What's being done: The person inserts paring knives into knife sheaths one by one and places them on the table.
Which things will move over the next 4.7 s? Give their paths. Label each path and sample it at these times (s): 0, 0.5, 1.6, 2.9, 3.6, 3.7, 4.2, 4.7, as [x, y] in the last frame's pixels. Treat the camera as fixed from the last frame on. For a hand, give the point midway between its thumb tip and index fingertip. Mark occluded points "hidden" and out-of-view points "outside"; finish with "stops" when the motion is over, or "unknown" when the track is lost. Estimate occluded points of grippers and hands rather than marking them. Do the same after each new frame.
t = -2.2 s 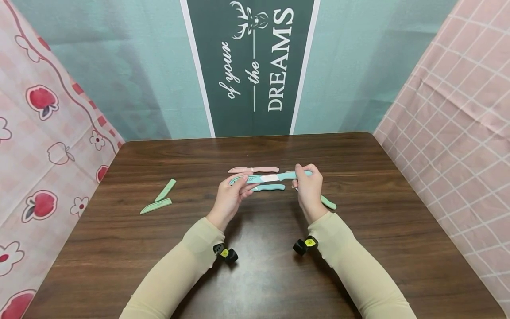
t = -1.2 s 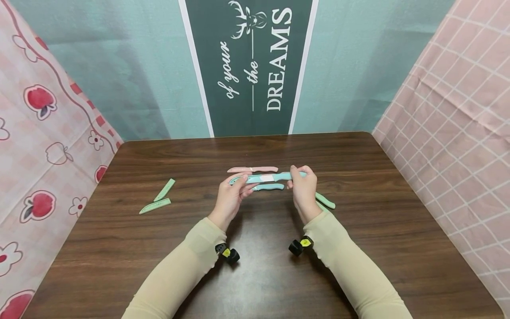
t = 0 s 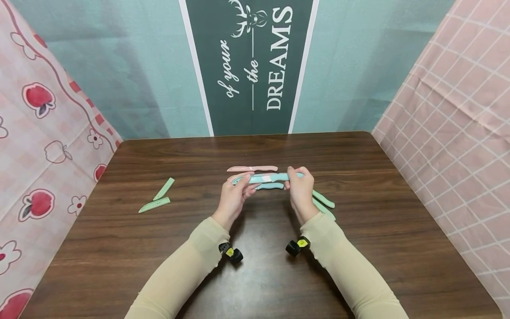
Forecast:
blue paring knife: [278, 177] [276, 178] [268, 187] [266, 194] stops
blue knife sheath: [250, 179] [252, 181] [248, 188] [245, 195] stops
green paring knife: [316, 194] [316, 194] [316, 194] [316, 194] [317, 193] [317, 193] [318, 185] [318, 167]
green knife sheath: [164, 189] [164, 189] hidden hidden [170, 182] [169, 182] [174, 169] [210, 165]
left hand: [256, 175] [258, 176] [250, 191] [198, 177] [166, 189] [167, 189] [175, 170] [213, 166]
right hand: [297, 172] [295, 173] [282, 191] [307, 186] [328, 198] [328, 198] [331, 191] [334, 167]

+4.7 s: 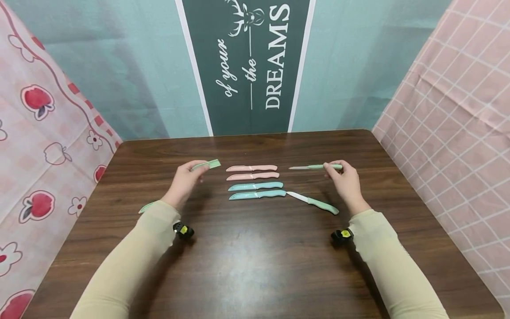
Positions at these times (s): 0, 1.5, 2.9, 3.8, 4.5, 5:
green paring knife: [316, 167] [289, 173] [279, 177] [275, 177] [273, 178] [271, 179]
green knife sheath: [207, 165] [248, 180] stops
left hand: [212, 166] [255, 178] stops
right hand: [333, 166] [310, 164] [299, 170] [296, 170] [294, 171] [291, 173]

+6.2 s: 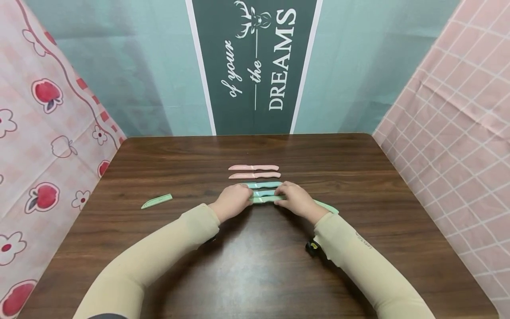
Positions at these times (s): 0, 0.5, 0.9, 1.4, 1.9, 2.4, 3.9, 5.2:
green paring knife: [322, 205] [322, 205] [322, 205] [322, 205] [309, 201] [309, 198] [290, 175] [280, 179]
green knife sheath: [157, 200] [157, 200] [157, 200] [160, 199] [164, 197] [186, 181] [247, 176] [248, 179]
left hand: [255, 203] [254, 204] [253, 205] [210, 182] [164, 202] [190, 182] [254, 173] [257, 174]
right hand: [279, 201] [279, 204] [279, 204] [304, 195] [319, 202] [323, 203] [315, 168] [303, 175]

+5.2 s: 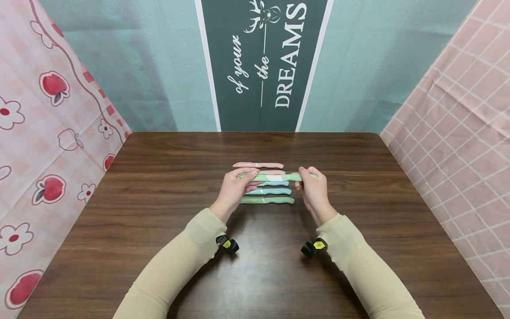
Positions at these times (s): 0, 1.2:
right hand: [309, 174] [300, 177]

